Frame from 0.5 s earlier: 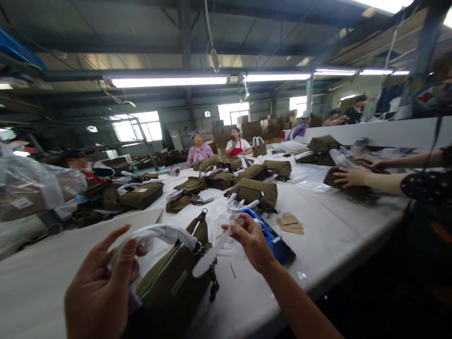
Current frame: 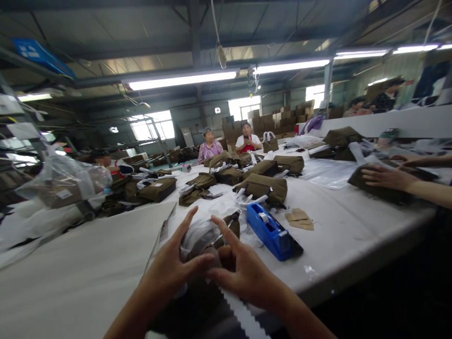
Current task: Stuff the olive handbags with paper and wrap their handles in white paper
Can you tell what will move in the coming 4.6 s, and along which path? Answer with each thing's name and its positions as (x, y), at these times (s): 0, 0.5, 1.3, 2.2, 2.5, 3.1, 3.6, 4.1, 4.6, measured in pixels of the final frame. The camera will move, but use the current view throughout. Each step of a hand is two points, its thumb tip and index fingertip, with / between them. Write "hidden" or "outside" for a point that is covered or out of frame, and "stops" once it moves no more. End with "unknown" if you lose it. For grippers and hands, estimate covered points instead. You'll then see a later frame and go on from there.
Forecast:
olive handbag with tassel charm: (206, 273) (195, 278) (191, 289) (197, 284) (194, 283) (193, 284) (191, 289) (199, 288) (201, 287)
narrow white paper strip: (239, 309) (211, 249) (222, 275) (209, 244) (201, 234) (174, 219) (187, 227) (194, 234) (189, 231)
left hand: (210, 249)/(193, 207) (196, 238)/(187, 216) (174, 262)/(168, 234) (175, 244)/(190, 242) (194, 235)/(190, 222) (171, 222)/(172, 214) (183, 228)/(183, 222) (194, 239)/(195, 227) (191, 236)/(189, 232)
right hand: (206, 274)/(214, 219) (209, 263)/(205, 266) (199, 242)/(190, 243) (203, 241)/(201, 242) (199, 242)/(199, 245) (212, 247)/(200, 232) (207, 231)/(199, 236) (189, 223)/(190, 218) (192, 237)/(199, 238)

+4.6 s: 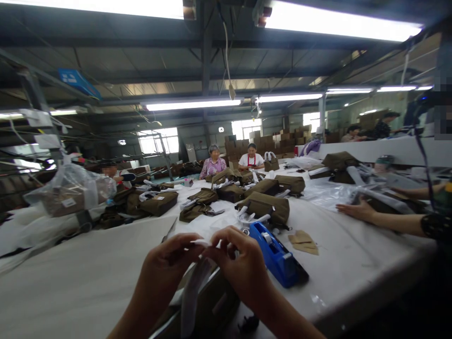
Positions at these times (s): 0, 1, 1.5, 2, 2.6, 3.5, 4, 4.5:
olive handbag with tassel charm: (213, 301) (212, 303) (214, 303) (210, 307) (202, 307) (200, 282) (195, 279) (186, 282)
narrow white paper strip: (202, 244) (209, 245) (214, 248) (209, 251) (193, 250) (162, 244) (151, 262) (148, 264)
left hand: (205, 249)/(202, 245) (200, 260)/(210, 247) (204, 267)/(216, 254) (205, 256)/(209, 244) (183, 229)/(172, 211) (177, 246)/(176, 226) (179, 273)/(164, 248) (245, 332)/(247, 296)
right hand: (205, 250)/(211, 252) (209, 245)/(205, 251) (209, 254)/(203, 254) (206, 258)/(200, 260) (213, 267)/(204, 272) (256, 291)/(247, 285) (253, 265)/(250, 268) (256, 289)/(250, 282)

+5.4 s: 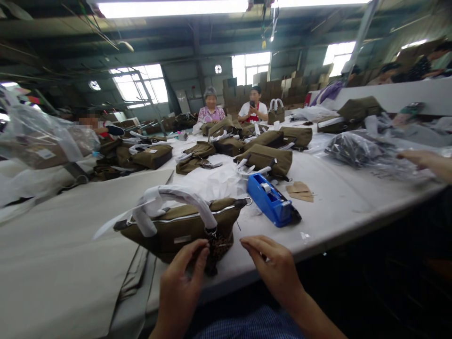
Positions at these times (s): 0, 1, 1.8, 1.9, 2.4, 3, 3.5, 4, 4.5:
left hand: (208, 254)/(208, 247) (204, 248)/(206, 239) (204, 246)/(205, 237) (205, 245)/(207, 236) (191, 244)/(189, 243) (202, 244)/(207, 240) (214, 246)/(215, 244) (215, 244)/(213, 233) (213, 245)/(211, 235)
right hand: (245, 246)/(239, 244) (241, 240)/(234, 237) (236, 240)/(227, 238) (233, 239)/(223, 236) (241, 239)/(236, 235) (243, 236)/(235, 236) (229, 235)/(231, 232) (222, 241)/(222, 237) (221, 242)/(220, 240)

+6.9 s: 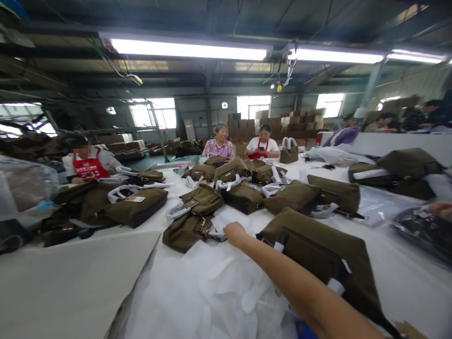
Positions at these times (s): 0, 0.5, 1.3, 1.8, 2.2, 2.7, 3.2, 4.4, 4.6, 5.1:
white wrapping paper sheet: (226, 220) (246, 231) hidden hidden hidden hidden hidden hidden hidden hidden
right hand: (223, 239)/(225, 235) (284, 222)/(272, 218) unknown

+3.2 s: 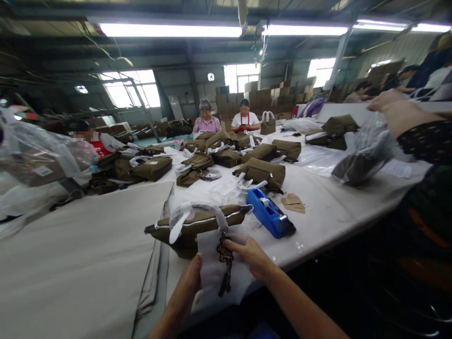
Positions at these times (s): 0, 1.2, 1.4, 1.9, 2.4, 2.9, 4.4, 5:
white wrapping paper sheet: (220, 268) (225, 276) (226, 274) (221, 275) (220, 271) (217, 269) (216, 240) (216, 268)
left hand: (199, 252)/(210, 251) (225, 246)/(222, 242) (226, 248)/(224, 243) (226, 251)/(226, 250) (221, 244)/(221, 243) (220, 245)/(220, 243) (225, 251)/(208, 235) (222, 249)/(221, 247)
right hand: (226, 242)/(220, 236) (249, 290)/(238, 269) (245, 258)/(238, 247) (230, 271)/(224, 249) (244, 296)/(231, 269) (228, 249)/(226, 242) (217, 250)/(220, 258) (220, 243)/(222, 254)

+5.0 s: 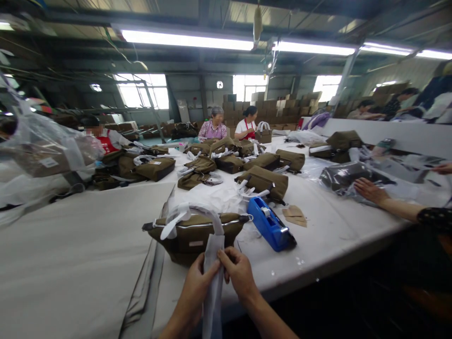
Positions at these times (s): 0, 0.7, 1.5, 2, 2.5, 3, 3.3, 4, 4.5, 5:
white wrapping paper sheet: (213, 278) (214, 271) (214, 268) (214, 269) (214, 276) (213, 275) (212, 275) (212, 276) (212, 277) (217, 278)
piece of clear tape: hidden hidden (284, 228) (285, 231) (285, 241) (257, 257) (219, 244) (221, 245) (227, 249) hidden
right hand: (219, 251)/(220, 263) (273, 225)/(272, 220) (291, 226)/(288, 230) (284, 235)/(284, 239) (286, 235)/(285, 240) (257, 254)/(257, 260) (218, 245)/(220, 252) (219, 244)/(230, 253) (229, 246)/(234, 259) (227, 250)/(222, 240)

